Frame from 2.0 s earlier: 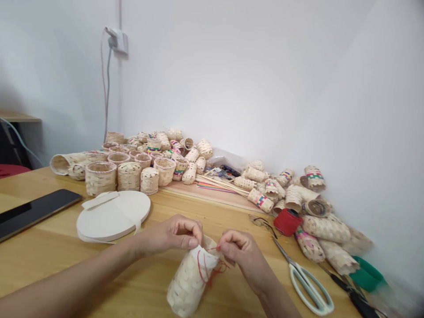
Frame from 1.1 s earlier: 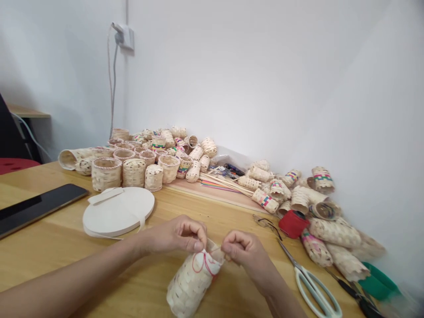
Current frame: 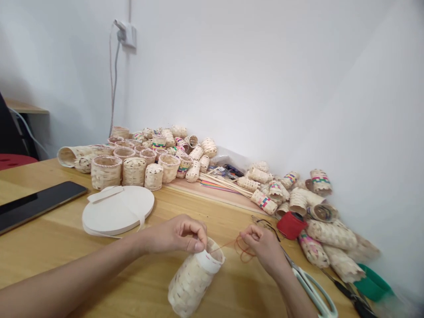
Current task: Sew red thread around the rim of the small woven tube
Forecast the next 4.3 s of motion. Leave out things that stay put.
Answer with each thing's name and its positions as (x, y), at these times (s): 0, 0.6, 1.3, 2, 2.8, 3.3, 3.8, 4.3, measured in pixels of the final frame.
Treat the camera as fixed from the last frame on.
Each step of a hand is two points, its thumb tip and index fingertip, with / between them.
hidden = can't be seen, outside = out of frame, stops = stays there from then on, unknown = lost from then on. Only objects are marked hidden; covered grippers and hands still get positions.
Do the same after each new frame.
small woven tube with white rim: (195, 277) (191, 242) (211, 230) (214, 229) (217, 249) (213, 249) (211, 246) (212, 253)
red thread with needle: (242, 246) (245, 247) (224, 234) (226, 233) (222, 247) (218, 252) (222, 240) (218, 238)
left hand: (209, 250)/(204, 256) (205, 224)/(208, 227) (209, 245)/(204, 256) (212, 247)/(207, 258) (215, 264)/(216, 273) (214, 255)/(215, 264) (215, 246)/(215, 253) (215, 240)/(213, 246)
right hand: (241, 233)/(246, 244) (250, 226)/(240, 217) (226, 242)/(217, 246) (223, 244)/(216, 251) (228, 250)/(222, 265) (224, 250)/(217, 256) (226, 242)/(221, 237) (218, 245)/(216, 245)

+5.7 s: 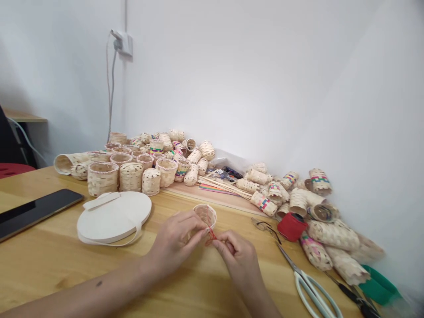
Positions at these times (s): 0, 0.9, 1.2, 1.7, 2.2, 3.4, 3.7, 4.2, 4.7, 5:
small woven tube with white rim: (203, 221) (190, 207) (208, 216) (215, 234) (215, 285) (193, 218) (194, 224) (208, 246) (208, 241) (208, 240)
red thread with needle: (212, 236) (225, 250) (229, 254) (230, 249) (228, 262) (238, 260) (250, 263) (221, 243) (220, 250) (218, 245)
left hand: (204, 230)/(206, 234) (188, 204)/(189, 208) (199, 227)/(205, 230) (207, 246)/(212, 253) (217, 268)/(221, 277) (195, 215)/(196, 218) (196, 216)/(197, 219) (206, 241)/(217, 236) (207, 234)/(209, 241) (206, 233)/(206, 237)

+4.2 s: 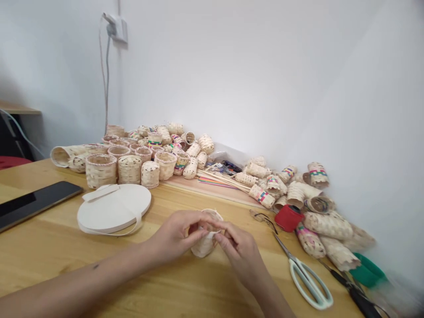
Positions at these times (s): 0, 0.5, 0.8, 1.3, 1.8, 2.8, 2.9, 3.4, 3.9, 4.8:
small woven tube with white rim: (206, 235) (206, 231) (207, 230) (208, 231) (207, 230) (204, 214) (204, 214) (204, 215) (201, 209) (200, 242)
red thread with needle: (219, 232) (218, 239) (216, 235) (218, 247) (218, 246) (248, 252) (248, 252) (247, 253) (215, 236) (243, 254)
left hand: (205, 231)/(216, 226) (206, 224)/(207, 231) (205, 223)/(205, 227) (206, 225)/(206, 231) (206, 226)/(207, 232) (205, 228)/(204, 235) (206, 229)/(204, 237) (207, 231)/(203, 241) (202, 225)/(200, 231) unknown
right hand: (217, 235)/(210, 227) (228, 226)/(220, 212) (218, 234)/(217, 239) (218, 233)/(211, 231) (218, 233)/(210, 232) (210, 234)/(209, 242) (210, 235)/(208, 242) (209, 235)/(209, 245) (210, 234)/(213, 226) (246, 218)/(242, 227)

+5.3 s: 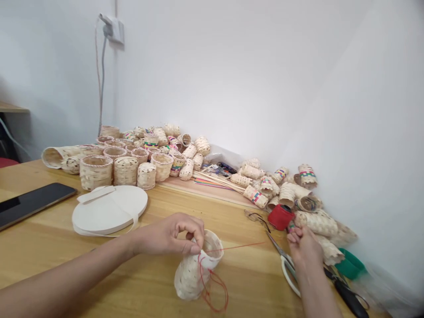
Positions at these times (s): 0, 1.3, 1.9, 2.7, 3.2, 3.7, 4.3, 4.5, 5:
small woven tube with white rim: (197, 267) (193, 264) (194, 264) (191, 262) (194, 251) (197, 237) (200, 230) stops
red thread with needle: (214, 279) (204, 261) (236, 238) (207, 250) (246, 228) (245, 226) (245, 223) stops
left hand: (206, 257)/(199, 261) (206, 244)/(199, 254) (205, 247)/(198, 257) (204, 246)/(200, 254) (204, 234)/(208, 236) (202, 242)/(209, 211) (196, 237)/(214, 219) (197, 239)/(215, 223) (197, 239)/(215, 223)
right hand: (291, 208)/(290, 220) (220, 234)/(212, 237) (247, 218)/(250, 228) (218, 229)/(225, 242) (212, 241)/(209, 240) (212, 241)/(208, 243) (224, 234)/(221, 239) (222, 238)/(217, 238) (223, 240)/(212, 245)

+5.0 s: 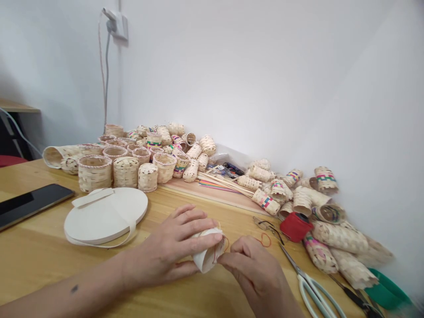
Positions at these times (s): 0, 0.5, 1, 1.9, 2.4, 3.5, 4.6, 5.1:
small woven tube with white rim: (203, 249) (204, 251) (196, 269) (192, 273) (193, 272) (182, 201) (192, 217) (190, 215)
red thread with needle: (262, 240) (262, 241) (258, 243) (256, 246) (256, 246) (231, 221) (224, 234) (233, 245)
left hand: (200, 257)/(222, 241) (203, 263)/(225, 240) (210, 274)/(223, 237) (208, 269)/(224, 241) (210, 267)/(223, 240) (185, 205)/(182, 191) (194, 224)/(191, 210) (193, 221)/(189, 208)
right hand: (231, 260)/(217, 264) (230, 259)/(214, 266) (221, 268)/(214, 279) (213, 271)/(209, 281) (216, 267)/(213, 268) (297, 224)/(299, 225) (244, 232)/(243, 222) (237, 234)/(238, 250)

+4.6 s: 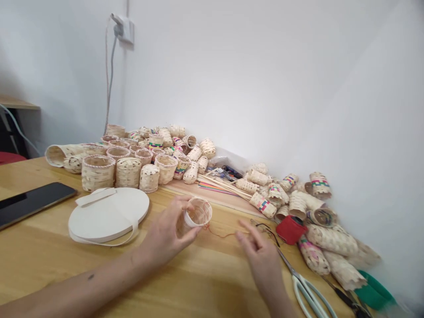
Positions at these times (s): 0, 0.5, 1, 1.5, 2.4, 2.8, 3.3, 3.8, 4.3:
small woven tube with white rim: (194, 217) (193, 215) (200, 223) (208, 243) (211, 259) (203, 232) (196, 229) (205, 257) (212, 255)
red thread with needle: (224, 235) (233, 245) (252, 234) (250, 236) (249, 237) (248, 237) (240, 257) (241, 240) (222, 242)
left hand: (196, 224)/(194, 211) (195, 221)/(192, 209) (200, 237)/(201, 222) (206, 251)/(217, 245) (209, 272)/(222, 257) (204, 243)/(206, 223) (199, 227)/(195, 213) (208, 252)/(211, 232) (210, 242)/(208, 250)
right hand: (243, 233)/(242, 223) (237, 235)/(237, 250) (231, 236)/(226, 232) (223, 241)/(225, 257) (226, 248)/(224, 255) (219, 248)/(217, 248) (260, 252)/(254, 256) (220, 255)/(214, 259) (230, 242)/(221, 229)

